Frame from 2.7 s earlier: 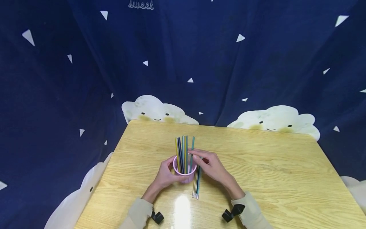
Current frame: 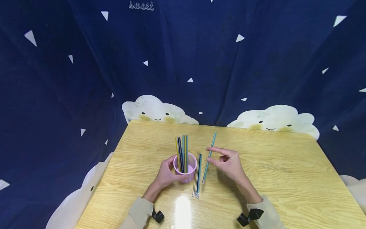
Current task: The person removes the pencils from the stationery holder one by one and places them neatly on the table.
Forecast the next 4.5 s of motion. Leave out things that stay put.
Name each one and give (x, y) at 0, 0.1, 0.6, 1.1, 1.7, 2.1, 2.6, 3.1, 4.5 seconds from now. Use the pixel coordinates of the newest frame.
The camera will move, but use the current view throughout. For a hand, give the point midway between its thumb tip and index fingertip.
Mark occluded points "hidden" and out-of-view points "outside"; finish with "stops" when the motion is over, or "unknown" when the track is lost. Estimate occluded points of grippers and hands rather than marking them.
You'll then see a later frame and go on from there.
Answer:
teal pencil: (209, 158) (209, 160) (207, 170) (207, 172) (206, 173) (205, 175) stops
right hand: (209, 155) (209, 157) (207, 165) (206, 165) (205, 167) (205, 168) (206, 168) (206, 159) (187, 156)

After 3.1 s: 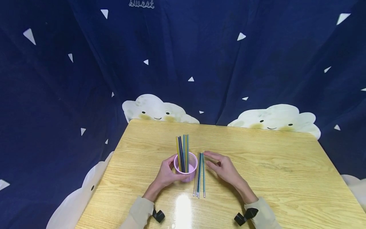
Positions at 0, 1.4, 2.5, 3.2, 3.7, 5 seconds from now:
teal pencil: (188, 153) (188, 154) (191, 153) (193, 152) (196, 150) (204, 151)
right hand: (206, 158) (187, 156) (192, 155) (193, 152) (198, 148) (206, 149)

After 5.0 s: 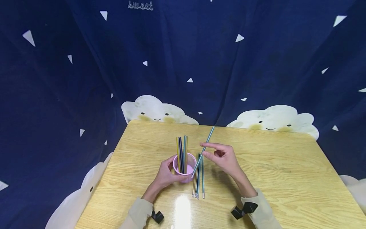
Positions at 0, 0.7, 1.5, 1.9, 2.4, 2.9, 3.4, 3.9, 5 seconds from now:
teal pencil: (203, 151) (207, 159) (209, 169) (207, 172) (206, 174) stops
right hand: (205, 149) (208, 156) (209, 167) (207, 169) (205, 171) (205, 172) (205, 165) (199, 159) (187, 156)

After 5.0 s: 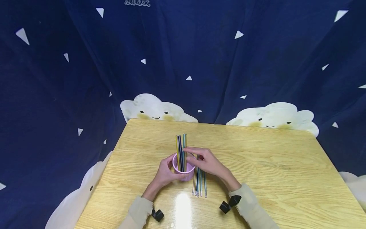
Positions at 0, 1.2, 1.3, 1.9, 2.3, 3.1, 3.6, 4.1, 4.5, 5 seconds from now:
yellow pencil: (186, 153) (187, 153) (188, 153) (190, 151) (191, 149) (197, 149) (200, 151) (205, 157) (208, 162) (210, 167)
right hand: (187, 155) (187, 154) (187, 154) (190, 151) (192, 148) (199, 143) (201, 146) (205, 153) (208, 157) (209, 162)

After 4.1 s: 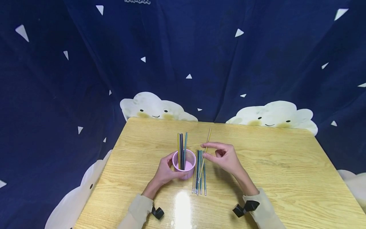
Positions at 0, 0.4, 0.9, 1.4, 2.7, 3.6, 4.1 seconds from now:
yellow pencil: (205, 155) (208, 160) (209, 166) (209, 170) (207, 172) stops
right hand: (205, 151) (208, 155) (209, 161) (209, 163) (209, 165) (205, 158) (197, 154)

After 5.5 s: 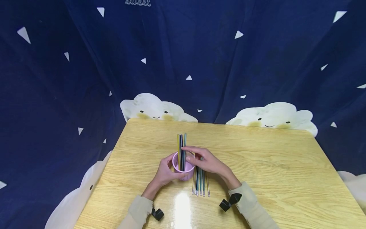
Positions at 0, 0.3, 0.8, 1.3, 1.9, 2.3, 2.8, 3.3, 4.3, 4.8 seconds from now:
teal pencil: (185, 152) (185, 152) (188, 151) (190, 150) (193, 147) (195, 146) (198, 150) (202, 156) (210, 160) (212, 163)
right hand: (186, 154) (187, 153) (189, 151) (191, 150) (196, 144) (198, 142) (200, 145) (203, 151) (210, 155) (212, 157)

